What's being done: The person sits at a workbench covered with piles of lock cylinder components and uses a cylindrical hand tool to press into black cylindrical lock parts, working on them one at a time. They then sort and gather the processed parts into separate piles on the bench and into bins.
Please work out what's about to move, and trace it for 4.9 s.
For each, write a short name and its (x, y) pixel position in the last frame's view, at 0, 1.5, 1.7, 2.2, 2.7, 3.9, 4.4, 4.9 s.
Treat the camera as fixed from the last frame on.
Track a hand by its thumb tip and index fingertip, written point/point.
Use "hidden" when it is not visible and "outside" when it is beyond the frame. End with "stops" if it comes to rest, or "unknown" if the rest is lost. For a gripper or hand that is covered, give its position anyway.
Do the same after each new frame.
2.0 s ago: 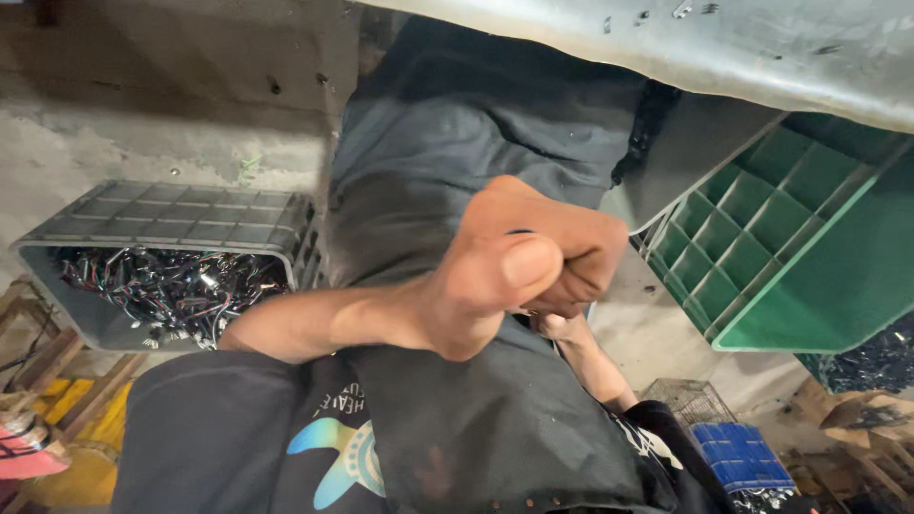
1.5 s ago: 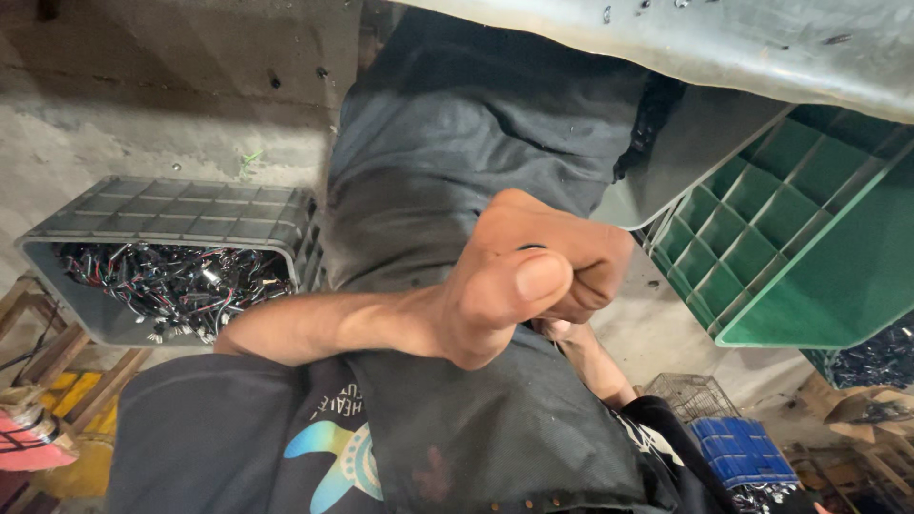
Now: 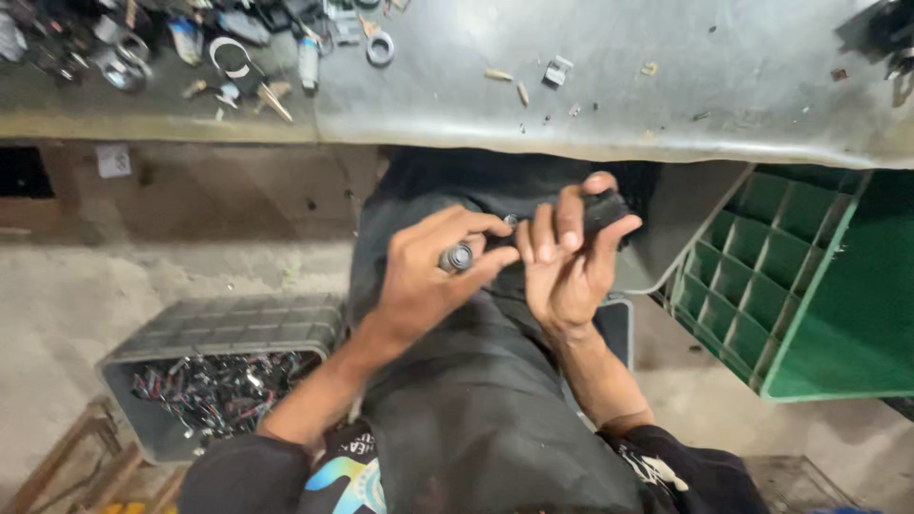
gray-handled screwdriver: (457, 257) outside outside (522, 264) (474, 201) (480, 203) (476, 206) outside
black lock housing: (603, 213) (605, 205) (589, 201) (636, 233) hidden hidden hidden hidden
black lock housing: hidden outside outside outside outside outside (674, 15) (658, 187)
left hand: (514, 255)/(502, 228) outside (10, 37)/(30, 40) (554, 270)/(547, 265) (518, 202)/(512, 205) (518, 206)/(512, 203) (518, 199)/(516, 189) outside
right hand: (639, 228)/(589, 202) (619, 219)/(594, 168) (598, 209)/(576, 167) (628, 213)/(638, 202) (718, 175)/(755, 157) outside (641, 26)/outside (656, 215)/(686, 139)

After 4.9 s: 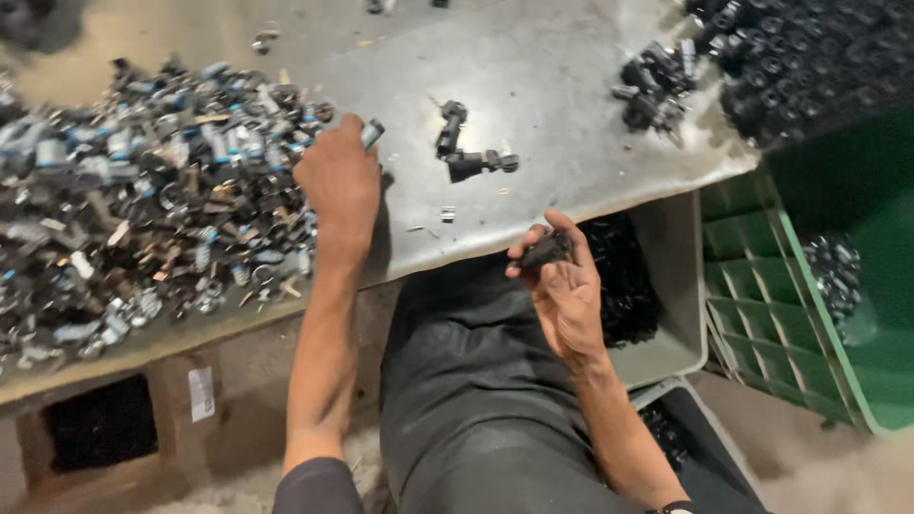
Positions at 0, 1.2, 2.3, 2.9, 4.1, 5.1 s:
gray-handled screwdriver: (370, 134) (489, 414) hidden (386, 434) (404, 354) (393, 323)
black lock housing: (546, 251) (580, 369) (509, 272) (483, 294) (476, 324) (495, 306)
left hand: (377, 141)/(356, 121) (515, 388)/(524, 370) (473, 493)/(461, 472) (454, 417)/(459, 424) (434, 314)/(434, 308) (410, 291)/(403, 281)
right hand: (551, 268)/(552, 218) (572, 381)/(563, 345) (504, 285)/(494, 261) (474, 311)/(472, 277) (468, 338)/(469, 308) (485, 324)/(491, 293)

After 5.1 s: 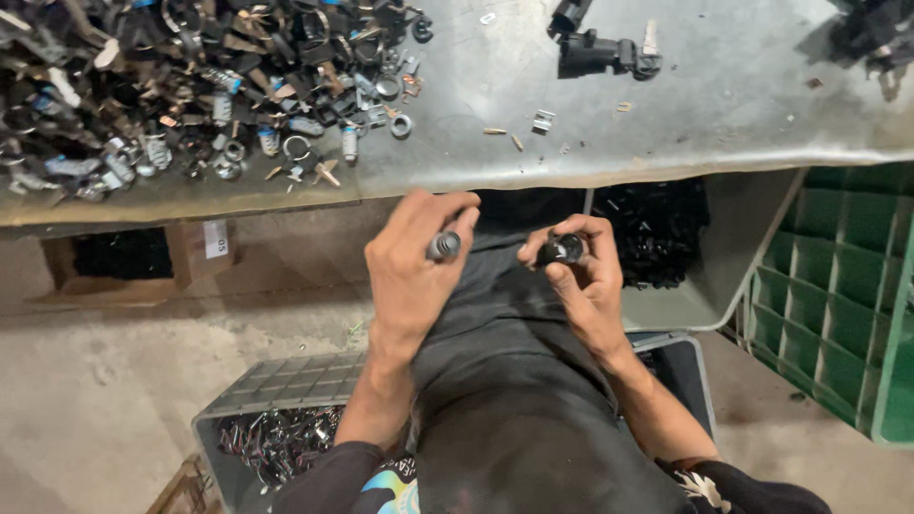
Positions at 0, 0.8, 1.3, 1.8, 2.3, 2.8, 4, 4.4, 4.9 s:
gray-handled screwdriver: (444, 247) (322, 177) (357, 205) (423, 282) (463, 277) (486, 289) (501, 293) (412, 273) (467, 280)
black lock housing: (561, 250) (533, 256) (519, 249) (550, 241) (589, 220) (574, 226) (570, 254) (557, 304) (561, 318)
blue-banded lock cylinder with key: (350, 141) (339, 142) (401, 171) (469, 283) (489, 264) (504, 265) hidden hidden hidden
left hand: (471, 213)/(466, 200) (347, 153)/(329, 141) (403, 176)/(392, 158) (468, 286)/(458, 259) (516, 263)/(507, 248) (526, 262)/(516, 247) (527, 285)/(520, 263) (358, 269)/(434, 263) (414, 284)/(506, 298)
right hand: (547, 269)/(560, 231) (518, 274)/(530, 238) (508, 266)/(510, 231) (522, 247)/(523, 241) (625, 223)/(592, 203) (625, 218)/(593, 210) (557, 272)/(554, 234) (544, 321)/(538, 285) (544, 334)/(549, 298)

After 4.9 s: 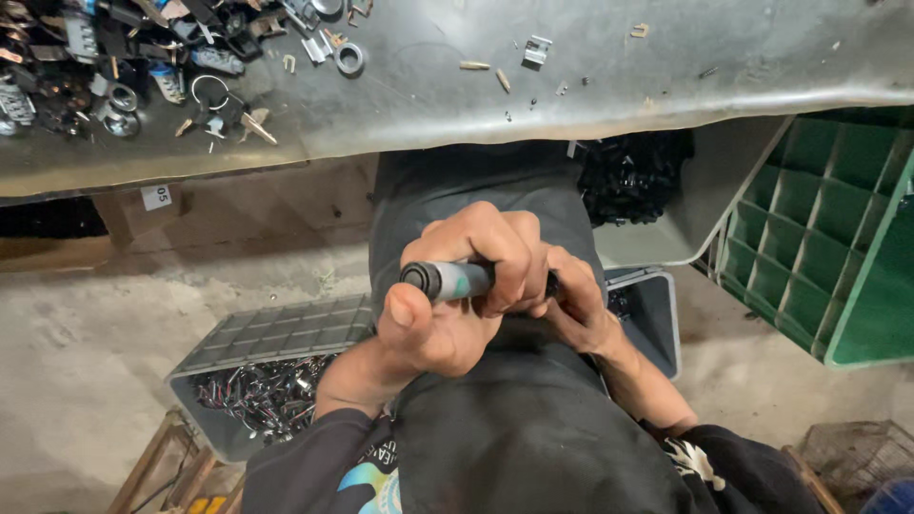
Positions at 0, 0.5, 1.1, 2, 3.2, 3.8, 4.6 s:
gray-handled screwdriver: (450, 280) (444, 267) (448, 261) (483, 260) (548, 227) (521, 280) (464, 265)
black lock housing: (550, 283) hidden hidden hidden hidden hidden (569, 192)
left hand: (381, 303)/(496, 290) (443, 300)/(508, 283) (429, 293)/(503, 276) (458, 287)/(533, 293) (539, 235)/(542, 301) (505, 282)/(540, 334) (505, 260)/(488, 245)
right hand: (531, 300)/(537, 262) (530, 290)/(530, 282) (548, 309)/(530, 279) (573, 333)/(557, 309) (551, 363)/(540, 349) (553, 369)/(542, 350) (619, 184)/(559, 185)

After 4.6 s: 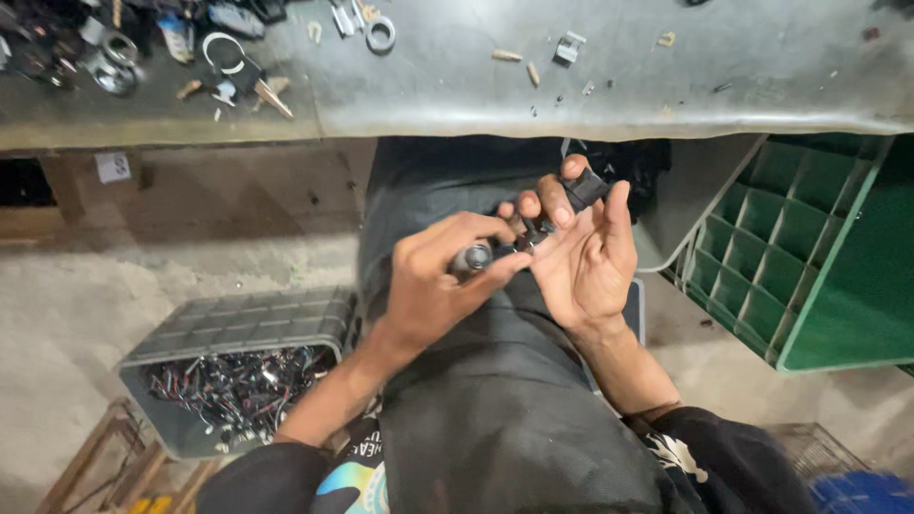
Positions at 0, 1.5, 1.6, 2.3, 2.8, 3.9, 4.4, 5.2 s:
gray-handled screwdriver: (473, 258) (270, 168) (139, 137) (342, 172) (525, 217) (410, 191) (463, 242) (518, 227)
black lock housing: (581, 191) (710, 180) (714, 192) (598, 183) (643, 205) hidden hidden hidden
black lock housing: hidden outside outside outside outside (565, 230) (533, 246) (529, 264)
silver lock cylinder with key: (526, 240) (315, 113) outside hidden hidden hidden hidden hidden
left hand: (514, 255)/(499, 239) (334, 113)/(315, 96) (200, 64)/(184, 49) (379, 127)/(380, 132) (564, 199)/(561, 193) (426, 185)/(453, 173) (426, 291)/(508, 240) (521, 239)/(527, 249)
right hand: (630, 187)/(572, 184) (705, 189)/(701, 163) (703, 195)/(702, 169) (591, 202)/(590, 151) (624, 211)/(662, 174) (555, 239)/(547, 195) (522, 251)/(516, 220) (511, 277)/(502, 256)

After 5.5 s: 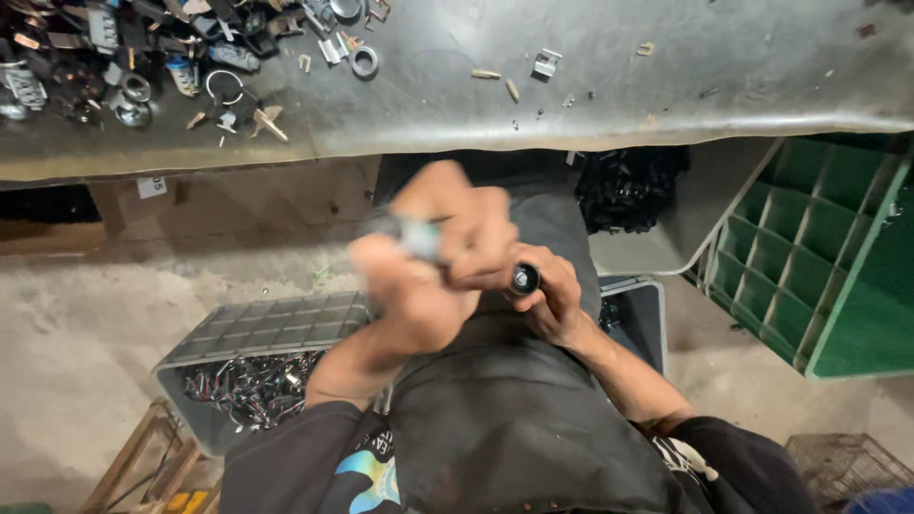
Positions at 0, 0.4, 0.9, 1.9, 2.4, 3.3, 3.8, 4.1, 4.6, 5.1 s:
gray-handled screwdriver: (410, 236) (428, 271) (421, 281) (546, 222) outside (330, 107) (456, 3) outside (500, 168) (492, 213)
black lock housing: (523, 278) (530, 275) (530, 263) (740, 224) (697, 171) (655, 199) hidden hidden hidden hidden
black lock housing with key: outside outside outside outside outside outside outside (572, 14) (545, 159) (532, 204)
silver lock cylinder with key: hidden hidden hidden (610, 222) outside hidden hidden hidden hidden hidden
left hand: (377, 263)/(451, 252) (372, 289)/(462, 280) (369, 311)/(462, 288) (598, 236)/(595, 221) outside (368, 35)/(350, 36) outside outside (531, 177)/(524, 150) (516, 219)/(512, 199)
right hand: (524, 303)/(513, 264) (521, 301)/(512, 244) (512, 282)/(515, 234) (766, 251)/(734, 189) (706, 160)/(701, 138) (646, 175)/(680, 156) (602, 175)/(618, 151) (584, 148)/(658, 65) (528, 187)/(548, 102) (515, 220)/(503, 173)

